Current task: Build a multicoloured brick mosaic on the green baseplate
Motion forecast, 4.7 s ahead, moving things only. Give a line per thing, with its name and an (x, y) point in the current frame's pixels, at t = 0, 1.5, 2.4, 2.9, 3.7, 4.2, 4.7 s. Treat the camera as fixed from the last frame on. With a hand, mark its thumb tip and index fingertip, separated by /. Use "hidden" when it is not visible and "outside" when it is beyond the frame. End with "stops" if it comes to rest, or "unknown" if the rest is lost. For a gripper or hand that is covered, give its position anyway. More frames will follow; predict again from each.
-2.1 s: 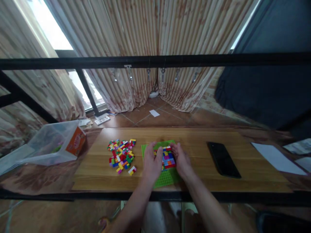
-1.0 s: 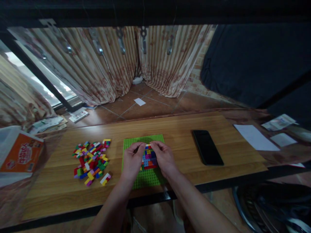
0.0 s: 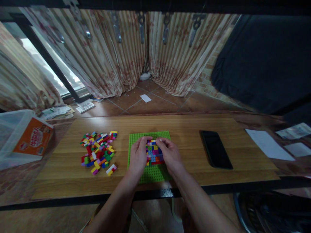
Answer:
left hand: (146, 137)/(153, 140) (153, 137)/(154, 139) stops
right hand: (156, 139)/(156, 141) (203, 147)/(225, 147) (208, 145)/(219, 144) (220, 144)/(227, 143) (167, 147)/(166, 140) (158, 150)/(161, 142) (153, 153)/(160, 142)

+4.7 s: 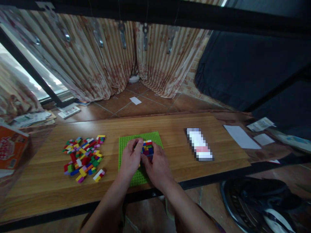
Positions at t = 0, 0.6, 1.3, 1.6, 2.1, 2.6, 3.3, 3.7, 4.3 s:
left hand: (142, 140)/(144, 141) (143, 141)/(144, 140) (130, 134)/(132, 132) (119, 136)/(122, 134) (101, 136)/(107, 135) (95, 137)/(100, 135) (38, 153)/(36, 152) (23, 159)/(23, 157) (37, 155)/(36, 154)
right hand: (142, 153)/(149, 142) (142, 155)/(149, 142) (123, 181)/(118, 172) (90, 230)/(88, 225) outside/(76, 231) outside (109, 182)/(105, 185) (107, 179)/(100, 178) (104, 178)/(101, 176)

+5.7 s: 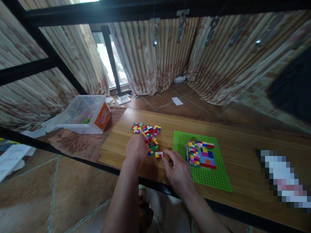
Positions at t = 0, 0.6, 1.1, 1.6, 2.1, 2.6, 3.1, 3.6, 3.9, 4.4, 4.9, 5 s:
red brick: hidden (164, 140) (174, 149) (175, 151) (178, 151) (181, 149) (185, 151) (209, 147) (203, 149) (200, 148) stops
left hand: (145, 144)/(147, 144) (166, 141)/(165, 139) (177, 148)/(174, 148) (177, 148)/(172, 153) (182, 150)/(182, 151) (183, 146)/(182, 146) (188, 145)/(188, 145) (188, 147)/(186, 146) (191, 151)/(190, 150) stops
right hand: (165, 157)/(161, 153) (173, 153)/(170, 147) (171, 153)/(171, 145) (174, 154)/(173, 145) (176, 154)/(175, 143) (180, 153)/(179, 144) (185, 155)/(183, 146) (207, 150)/(206, 144) (203, 152)/(199, 145) (206, 150)/(199, 146) (208, 151)/(197, 148) (207, 151)/(197, 148)

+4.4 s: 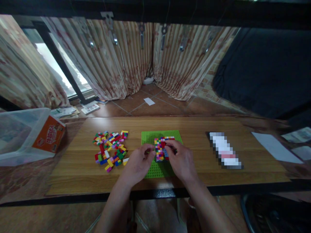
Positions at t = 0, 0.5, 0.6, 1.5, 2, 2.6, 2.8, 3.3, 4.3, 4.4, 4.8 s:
left hand: (155, 152)/(157, 151) (154, 151)/(156, 150) (155, 151)/(156, 150) (156, 152)/(158, 151) (157, 151)/(157, 146) (164, 158)/(157, 138) (166, 159)/(165, 141) (166, 161)/(165, 144) (165, 161)/(163, 140) stops
right hand: (168, 146)/(163, 144) (169, 147)/(161, 146) (169, 147)/(161, 146) (168, 150)/(159, 147) (181, 142)/(177, 138) (175, 146)/(175, 138) (175, 145)/(176, 138) (174, 146)/(175, 138) stops

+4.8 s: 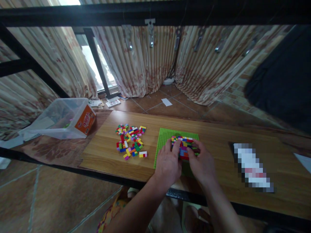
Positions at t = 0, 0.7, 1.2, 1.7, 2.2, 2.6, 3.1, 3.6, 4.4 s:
left hand: (178, 161)/(179, 140) (178, 160)/(178, 142) (175, 160)/(178, 144) (176, 159)/(178, 144) (178, 159)/(177, 143) (177, 159)/(174, 139) stops

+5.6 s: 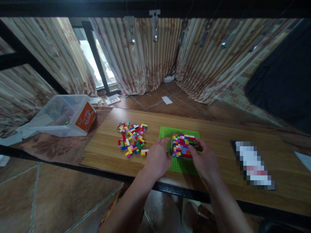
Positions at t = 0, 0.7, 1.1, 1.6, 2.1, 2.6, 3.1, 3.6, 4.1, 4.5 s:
left hand: (165, 154)/(170, 139) (132, 142)/(137, 143) (135, 141)/(139, 142) (139, 141)/(143, 141) (169, 145)/(170, 144) (181, 149)/(183, 141) (179, 148)/(183, 137) (180, 148)/(183, 135) (181, 148)/(184, 136) (182, 149)/(183, 136)
right hand: (189, 144)/(192, 138) (189, 144)/(192, 139) (189, 144)/(191, 139) (189, 144)/(191, 139) (183, 147)/(179, 141) (185, 145)/(183, 141) (184, 145)/(184, 143) (183, 146)/(184, 143) (185, 147)/(186, 145) (186, 147)/(186, 147)

